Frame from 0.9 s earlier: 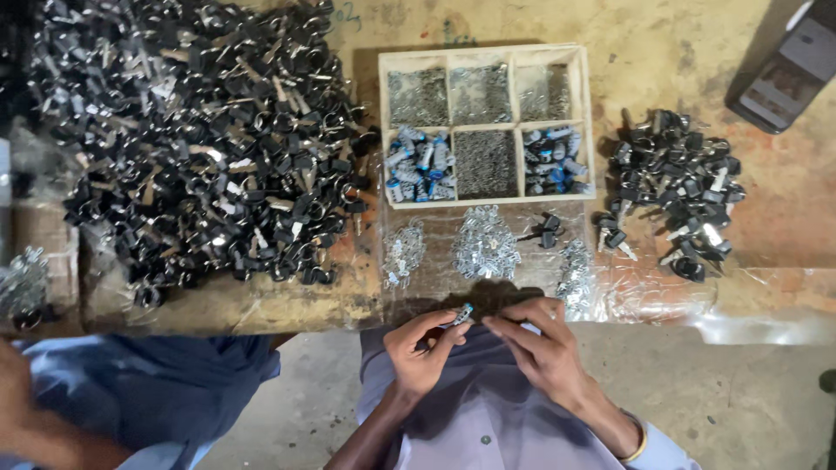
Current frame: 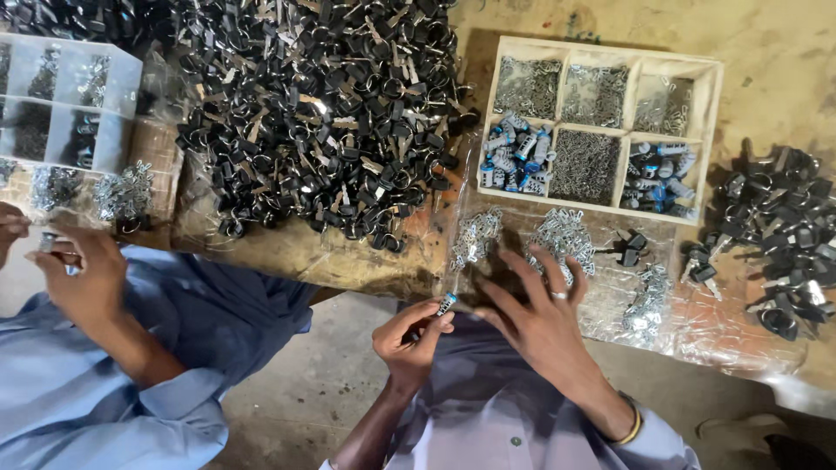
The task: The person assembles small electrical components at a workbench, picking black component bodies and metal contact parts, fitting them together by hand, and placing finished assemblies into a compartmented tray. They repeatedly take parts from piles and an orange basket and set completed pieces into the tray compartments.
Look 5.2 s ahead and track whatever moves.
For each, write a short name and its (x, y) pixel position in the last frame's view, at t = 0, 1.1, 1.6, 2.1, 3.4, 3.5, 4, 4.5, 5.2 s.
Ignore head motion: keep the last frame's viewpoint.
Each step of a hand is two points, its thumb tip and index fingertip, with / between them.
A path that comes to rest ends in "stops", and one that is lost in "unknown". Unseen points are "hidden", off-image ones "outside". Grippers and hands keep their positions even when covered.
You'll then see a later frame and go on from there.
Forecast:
small metal lock cylinder with blue tip: (444, 307) (509, 316) (506, 316) (508, 315) (519, 322) (523, 322) (513, 318) (517, 315) (521, 324)
left hand: (445, 315)/(435, 304) (505, 327)/(500, 312) (501, 325)/(497, 312) (502, 324)/(499, 311) (511, 331)/(512, 319) (511, 331)/(513, 318) (506, 328)/(504, 312) (508, 326)/(505, 309) (507, 332)/(510, 319)
right hand: (477, 316)/(483, 281) outside unknown

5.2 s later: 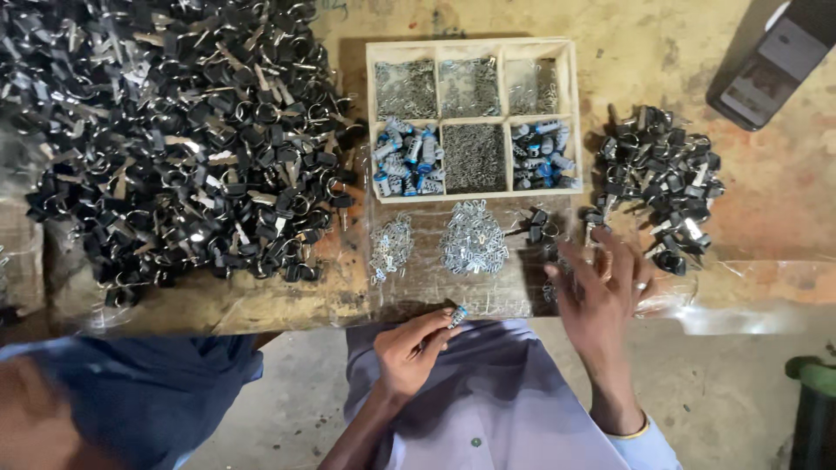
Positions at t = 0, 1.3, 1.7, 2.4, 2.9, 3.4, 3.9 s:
left hand: (447, 327)/(446, 314) (446, 326)/(446, 311) (459, 329)/(453, 318) (450, 318)/(447, 305) (462, 337)/(466, 329) (448, 315)/(454, 302) (452, 301)/(452, 291)
right hand: (542, 277)/(549, 255) (468, 326)/(476, 310) (508, 318)/(522, 292) (474, 319)/(475, 310) (477, 339)/(483, 318) (552, 283)/(568, 271) (470, 303)/(470, 291)

